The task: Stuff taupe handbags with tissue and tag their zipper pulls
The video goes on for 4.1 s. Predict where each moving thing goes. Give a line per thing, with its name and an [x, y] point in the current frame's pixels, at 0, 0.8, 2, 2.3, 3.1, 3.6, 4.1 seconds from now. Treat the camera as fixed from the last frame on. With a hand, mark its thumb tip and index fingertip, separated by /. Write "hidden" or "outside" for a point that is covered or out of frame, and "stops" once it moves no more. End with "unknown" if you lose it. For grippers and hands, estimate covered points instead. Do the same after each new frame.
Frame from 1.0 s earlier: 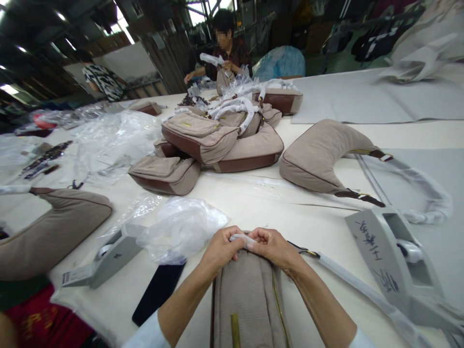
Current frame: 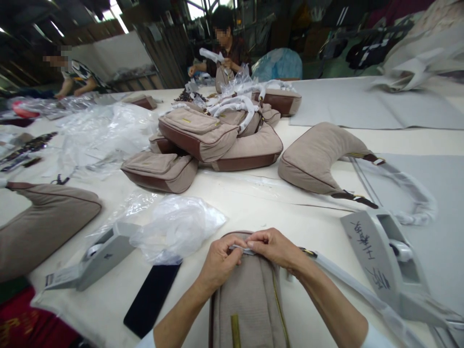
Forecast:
taupe handbag: [248, 302] [245, 308] [253, 296] [250, 296] [250, 322] [244, 321] [243, 329]
small white tissue wrap: [242, 248] [240, 250] [243, 252] [242, 252] [244, 265] [236, 261] [237, 260]
piece of clear tape: hidden hidden outside outside [349, 292] [243, 260] [242, 261]
left hand: [240, 250]/[246, 250] [246, 249]/[242, 253] [246, 257]/[236, 254] [247, 258]/[236, 253] [242, 268]/[247, 263] [240, 270]/[246, 276] [237, 269]/[244, 267]
right hand: [250, 244]/[247, 250] [249, 251]/[249, 257] outside outside [359, 295]/[363, 310] [243, 260]/[250, 264] [244, 266]/[248, 270]

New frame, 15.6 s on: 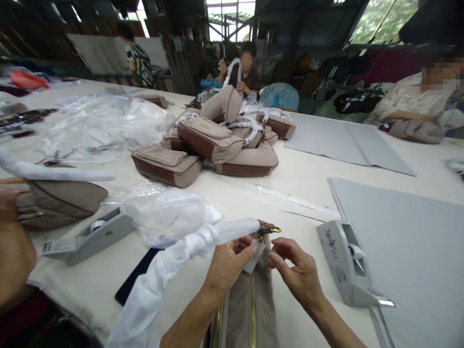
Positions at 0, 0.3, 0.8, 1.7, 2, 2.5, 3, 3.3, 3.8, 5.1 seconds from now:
taupe handbag: [245, 309] [248, 309] [248, 312] [253, 340] [255, 326] outside outside outside [220, 344] outside
small white tissue wrap: [254, 257] [258, 261] [255, 255] [264, 264] [260, 247] [249, 278] [251, 292] [252, 293] [244, 288] [258, 300]
left hand: [259, 246]/[255, 248] [262, 243]/[257, 247] [259, 235]/[260, 241] [266, 259]/[262, 261] [259, 239]/[259, 246] [253, 276]/[248, 280] [250, 293]/[253, 290] [250, 297]/[257, 299] [246, 293]/[250, 291] [254, 302]/[256, 312]
right hand: [271, 253]/[272, 245] [268, 241]/[268, 248] [270, 231]/[260, 223] [271, 253]/[268, 259] [259, 230]/[259, 219] [279, 290]/[281, 275] [266, 293]/[258, 284] [264, 295]/[254, 286] [262, 292]/[252, 291] [279, 305]/[264, 295]

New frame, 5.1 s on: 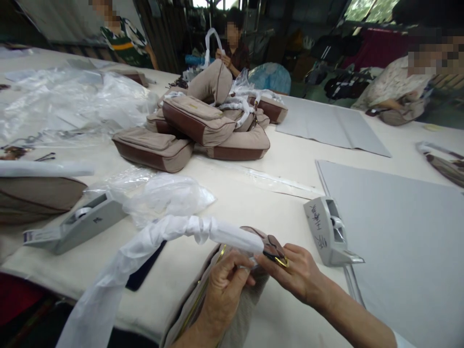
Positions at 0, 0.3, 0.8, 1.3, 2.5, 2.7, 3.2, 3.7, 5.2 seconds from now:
taupe handbag: [218, 304] [218, 310] [214, 309] [222, 286] [219, 300] [208, 303] [211, 304] [210, 295] [212, 309]
small white tissue wrap: [251, 264] [247, 271] [255, 267] [243, 263] [235, 264] [236, 256] [257, 259] [265, 256] [255, 269]
piece of clear tape: hidden hidden hidden [360, 258] [354, 284] [345, 266] [238, 275] [243, 268] hidden
left hand: [247, 266]/[250, 274] [246, 257]/[247, 264] [255, 273]/[247, 280] [254, 273]/[245, 274] [239, 267]/[237, 267] [233, 263]/[236, 265] [242, 272]/[243, 278] [244, 277]/[248, 288] [240, 272]/[246, 267]
right hand: [270, 266]/[257, 259] [266, 267]/[256, 261] [270, 269]/[259, 265] [368, 252]/[364, 254] [348, 279]/[361, 294] [347, 276]/[346, 278] [236, 276]/[246, 287] [238, 270]/[251, 285] [241, 276]/[249, 270]

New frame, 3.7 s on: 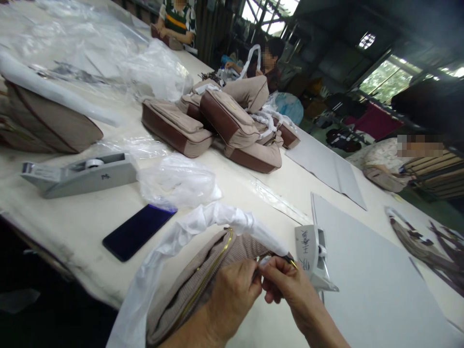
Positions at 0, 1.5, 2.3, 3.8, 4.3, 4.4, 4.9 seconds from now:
taupe handbag: [207, 285] [207, 298] [207, 297] [234, 251] stops
small white tissue wrap: [263, 262] [251, 272] [255, 269] [265, 239] stops
left hand: [258, 273]/[260, 283] [260, 267]/[257, 265] [259, 264]/[258, 263] [173, 184]/[176, 178] [168, 185]/[170, 186] [169, 185]/[170, 185] [164, 189]/[164, 186]
right hand: [259, 264]/[266, 281] [258, 271]/[259, 268] [258, 274]/[249, 266] unknown

